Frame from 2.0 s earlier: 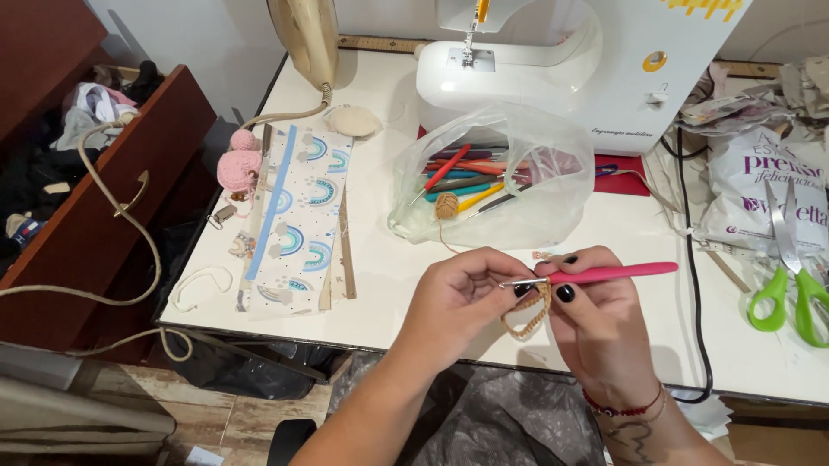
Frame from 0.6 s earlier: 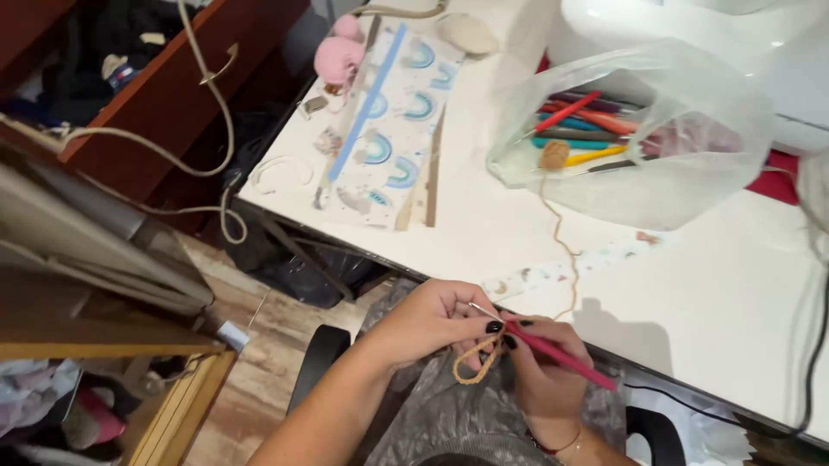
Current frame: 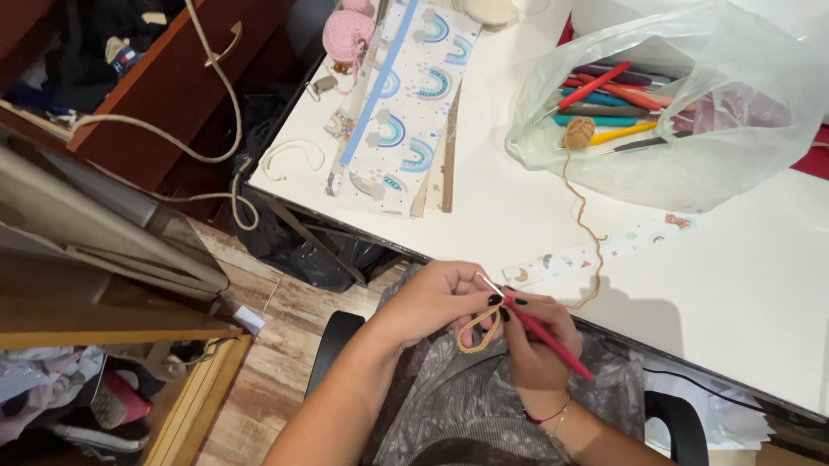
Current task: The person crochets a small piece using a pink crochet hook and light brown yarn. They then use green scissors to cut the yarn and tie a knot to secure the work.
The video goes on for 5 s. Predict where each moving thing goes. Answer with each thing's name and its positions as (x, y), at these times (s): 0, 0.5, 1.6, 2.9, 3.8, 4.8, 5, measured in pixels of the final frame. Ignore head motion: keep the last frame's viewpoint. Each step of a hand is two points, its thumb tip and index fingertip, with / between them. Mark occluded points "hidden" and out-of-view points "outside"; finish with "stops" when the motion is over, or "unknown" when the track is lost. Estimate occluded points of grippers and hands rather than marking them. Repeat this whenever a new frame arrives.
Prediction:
pink crochet hook: (538, 329) (563, 334) (807, 330) (743, 409) outside outside outside
light brown crocheted yarn chain: (478, 331) (489, 333) (699, 318) (724, 329) (690, 326) (711, 334) (713, 341)
left hand: (496, 296)/(498, 306) (493, 306)/(503, 307) (667, 269)/(696, 238) (735, 343)/(735, 265) (682, 322)/(735, 288) (703, 343)/(724, 265) (690, 338)/(697, 318)
right hand: (509, 307)/(515, 307) (533, 313)/(538, 314) (745, 312)/(771, 311) (737, 366)/(720, 381) (786, 312)/(808, 309) outside outside

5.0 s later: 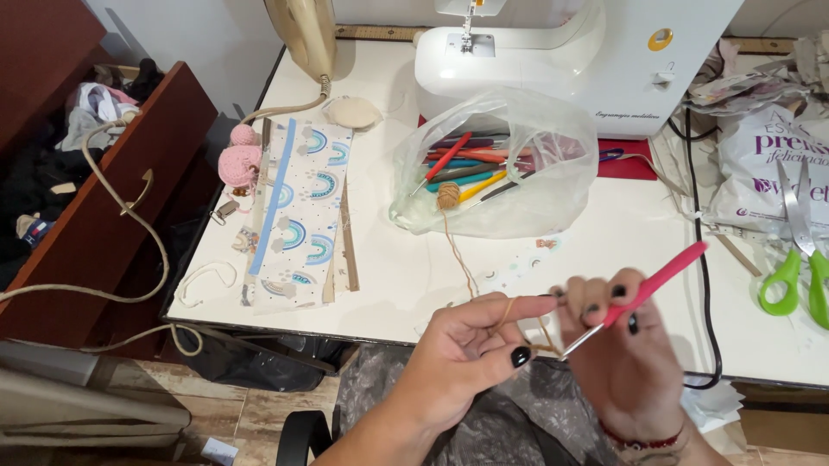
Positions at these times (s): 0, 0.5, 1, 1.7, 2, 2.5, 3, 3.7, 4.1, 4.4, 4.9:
pink crochet hook: (635, 299) (617, 404) (645, 364) (587, 313) (623, 310) (635, 333) (603, 289) (620, 268) (629, 257) stops
light brown crocheted yarn chain: (545, 349) (560, 347) (548, 343) (533, 352) (543, 333) (544, 344) (538, 340) (555, 326) (571, 323) (565, 319) (508, 299)
left hand: (528, 353)/(533, 333) (555, 359)/(549, 287) (542, 363)/(542, 282) (532, 354)/(549, 288) (539, 354)/(532, 269) (539, 371)/(544, 280) (513, 356)/(518, 349) (441, 302)/(452, 281) (540, 366)/(552, 359) (537, 384)/(549, 370) (404, 307)/(409, 297)
right hand: (615, 321)/(617, 311) (576, 360)/(574, 362) (593, 347)/(599, 353) (574, 328)/(572, 321) (585, 324)/(586, 310) (594, 331)/(584, 320) (588, 303)/(586, 298) (586, 276)/(595, 262) (595, 261)/(612, 244) (596, 252)/(619, 235) (596, 258)/(618, 245)

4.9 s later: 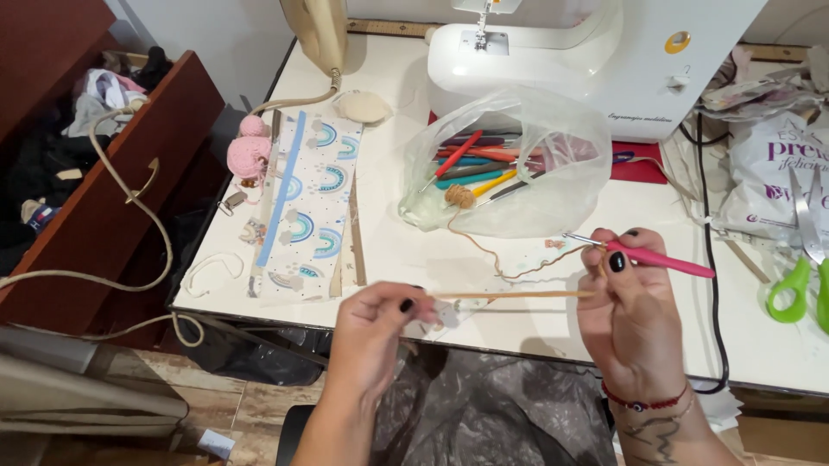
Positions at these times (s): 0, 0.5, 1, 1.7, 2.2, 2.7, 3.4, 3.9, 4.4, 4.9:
pink crochet hook: (641, 255) (604, 267) (577, 287) (570, 279) (626, 271) (673, 278) (617, 288) (569, 300) (577, 292) (559, 323)
green-handled scissors: (810, 256) (810, 256) (810, 256) (810, 256) (810, 256) (810, 256) (810, 256) (815, 252) (827, 272) (667, 351)
light brown crocheted yarn chain: (518, 295) (529, 309) (510, 305) (520, 291) (549, 322) (592, 344) (582, 322) (576, 323) (555, 305) (533, 319)
left hand: (413, 300)/(418, 291) (442, 283)/(466, 296) (465, 241)/(489, 200) (478, 220)/(505, 179) (449, 274)/(488, 279) (520, 259)/(537, 268) (574, 268)/(536, 203) (542, 277)/(524, 201) (560, 272)/(551, 196) (539, 287)/(549, 205)
right hand: (608, 257)/(630, 244) (572, 275)/(589, 261) (537, 291)/(558, 281) (531, 285)/(548, 278) (602, 280)/(614, 267) (632, 289)/(652, 278) (585, 274)/(585, 269) (807, 272)/outside (781, 300)/(815, 266) (723, 403)/(637, 347)

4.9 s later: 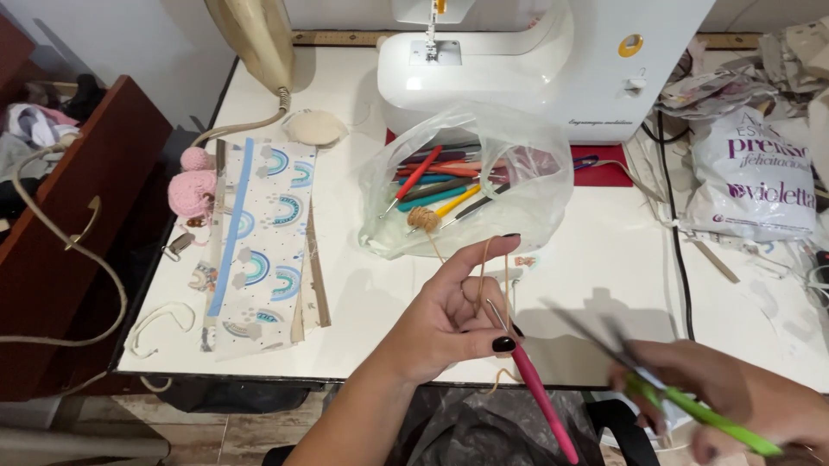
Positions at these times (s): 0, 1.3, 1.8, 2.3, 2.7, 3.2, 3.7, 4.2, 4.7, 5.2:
pink crochet hook: (531, 379) (499, 391) (533, 362) (593, 332) (594, 334) (599, 337) (626, 349) (740, 309) (628, 345) (631, 357)
green-handled scissors: (648, 382) (622, 326) (690, 279) (667, 307) stops
light brown crocheted yarn chain: (503, 375) (486, 369) (501, 371) (509, 337) (511, 327) (544, 320) (550, 317) (524, 321) (533, 327) (528, 342)
left hand: (506, 341)/(512, 242) (486, 356)/(500, 243) (516, 325)/(505, 239) (457, 302)/(462, 241) (477, 343)/(473, 315) (525, 340)/(527, 306) (531, 332)/(536, 326) (507, 324)/(514, 324) (512, 334)/(512, 339) (505, 344)/(510, 348)
right hand: (708, 449)/(617, 380) (607, 370)/(576, 331) (680, 309)/(688, 279) (572, 322)/(562, 305) (577, 327)/(591, 312) (582, 331)/(595, 314) (601, 322)/(626, 321) (697, 277)/(668, 268) (568, 316)/(560, 312) (587, 327)/(573, 335)

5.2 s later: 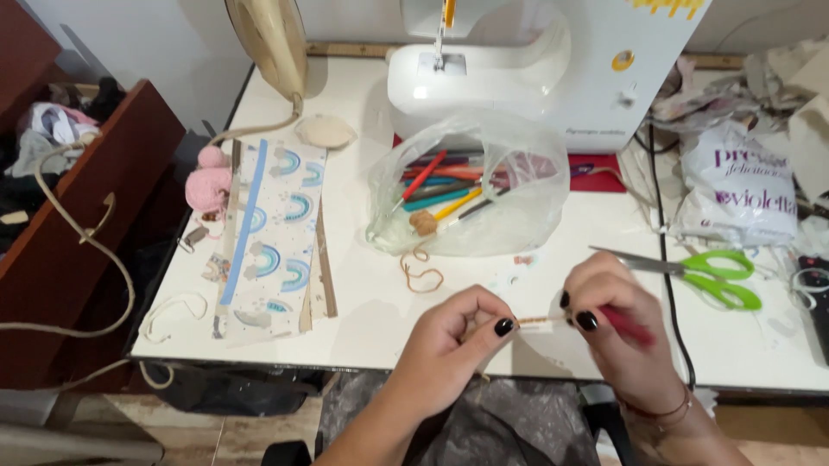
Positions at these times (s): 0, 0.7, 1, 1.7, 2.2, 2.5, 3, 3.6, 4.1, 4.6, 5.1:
pink crochet hook: (624, 325) (726, 261) (720, 254) (614, 276) (608, 272) stops
light brown crocheted yarn chain: (531, 321) (535, 302) (516, 308) (467, 297) (465, 316) (445, 321) (411, 353) (360, 405) (387, 388) (374, 383) (374, 379)
left hand: (510, 323)/(514, 328) (421, 335)/(427, 334) (401, 347)/(394, 344) (372, 322)/(381, 316) (378, 325)/(386, 319) (370, 334)/(386, 328) (408, 432)/(407, 423) (400, 389)/(394, 385) (397, 398)/(394, 381) (350, 406)/(353, 411) (344, 404)/(344, 413)
right hand: (585, 305)/(572, 315) (692, 236)/(692, 270) (682, 231)/(684, 266) (586, 282)/(586, 293) (567, 312)/(554, 294) (517, 318)/(516, 319) (455, 293)/(444, 283) (409, 395)/(395, 387) (425, 371)/(413, 368) (405, 359)/(403, 363) (407, 360)/(408, 352)

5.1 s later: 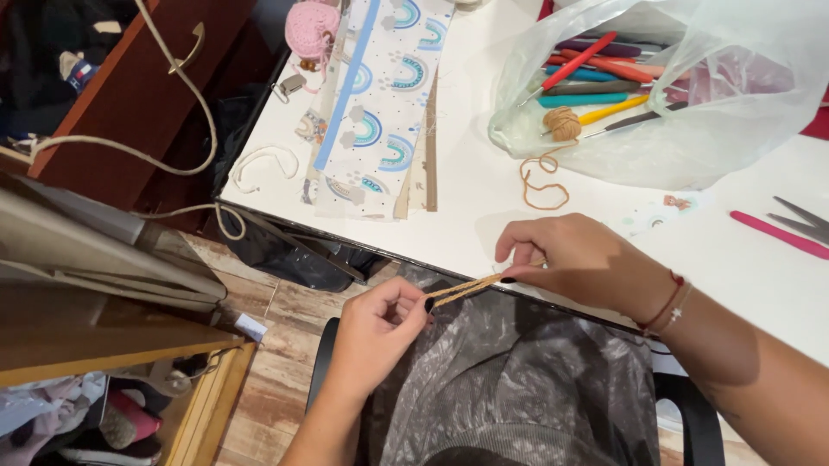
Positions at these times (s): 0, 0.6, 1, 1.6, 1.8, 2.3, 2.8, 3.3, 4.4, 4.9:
green-handled scissors: (806, 221) (806, 221) (806, 221) (806, 221) (806, 221) (806, 221) (806, 221) (806, 221) outside outside
light brown crocheted yarn chain: (464, 289) (487, 252) (520, 220) (552, 266) (556, 257) (591, 202) (623, 227) (578, 236) (622, 252) (646, 273)
narrow white patterned fabric strip: (641, 216) (537, 252) (594, 233) (606, 243) (603, 245) (567, 230) (629, 259) stops
left hand: (426, 304)/(425, 313) (455, 278)/(454, 239) (569, 235)/(576, 215) (589, 242)/(590, 221) (589, 244)/(587, 197) (553, 213)/(557, 156) (604, 231)/(627, 212) (597, 245)/(610, 238) (610, 271)/(632, 256) (631, 279)/(673, 252)
right hand: (508, 279)/(507, 271) (548, 245)/(545, 247) (590, 224)/(600, 219) (620, 239)/(643, 215) (623, 234)/(629, 226) (660, 200)/(637, 195) (645, 238)/(668, 204) (697, 239)/(710, 216) outside outside

